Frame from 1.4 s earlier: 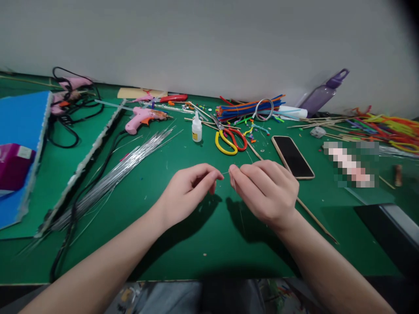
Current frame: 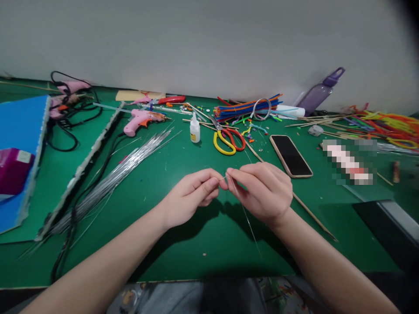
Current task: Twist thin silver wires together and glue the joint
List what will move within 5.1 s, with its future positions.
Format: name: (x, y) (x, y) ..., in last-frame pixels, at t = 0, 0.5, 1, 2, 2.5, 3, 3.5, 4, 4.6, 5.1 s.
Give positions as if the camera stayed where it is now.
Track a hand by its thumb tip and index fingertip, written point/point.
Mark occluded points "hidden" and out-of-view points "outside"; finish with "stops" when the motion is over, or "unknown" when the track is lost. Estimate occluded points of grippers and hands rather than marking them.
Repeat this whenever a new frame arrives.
thin silver wires twisted together: (227, 180) (212, 169) (218, 174) (225, 170) (226, 170) (225, 170) (220, 172) (203, 179) (205, 187) (205, 187)
left hand: (220, 178)/(223, 189) (202, 169)/(211, 172) (209, 174)/(213, 171) (187, 163)/(193, 156) (220, 189)/(216, 190) (219, 189)/(217, 192) (200, 169)/(203, 169) (195, 167)/(200, 163) (183, 159)/(189, 153) (174, 154)/(183, 168)
right hand: (230, 179)/(229, 173) (222, 180)/(224, 179) (220, 185)/(220, 183) (255, 153)/(245, 154) (235, 166)/(228, 162) (232, 168)/(227, 167) (231, 179)/(226, 177) (217, 196)/(213, 190) (241, 151)/(236, 145) (229, 148)/(230, 142)

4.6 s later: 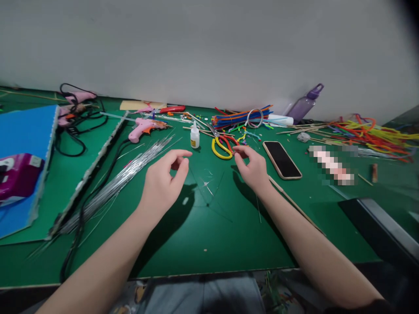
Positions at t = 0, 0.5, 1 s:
left hand: (186, 161)/(191, 157) (180, 157)/(187, 169) (192, 198)/(193, 189)
right hand: (237, 155)/(232, 150) (226, 153)/(227, 147) (219, 181)/(216, 172)

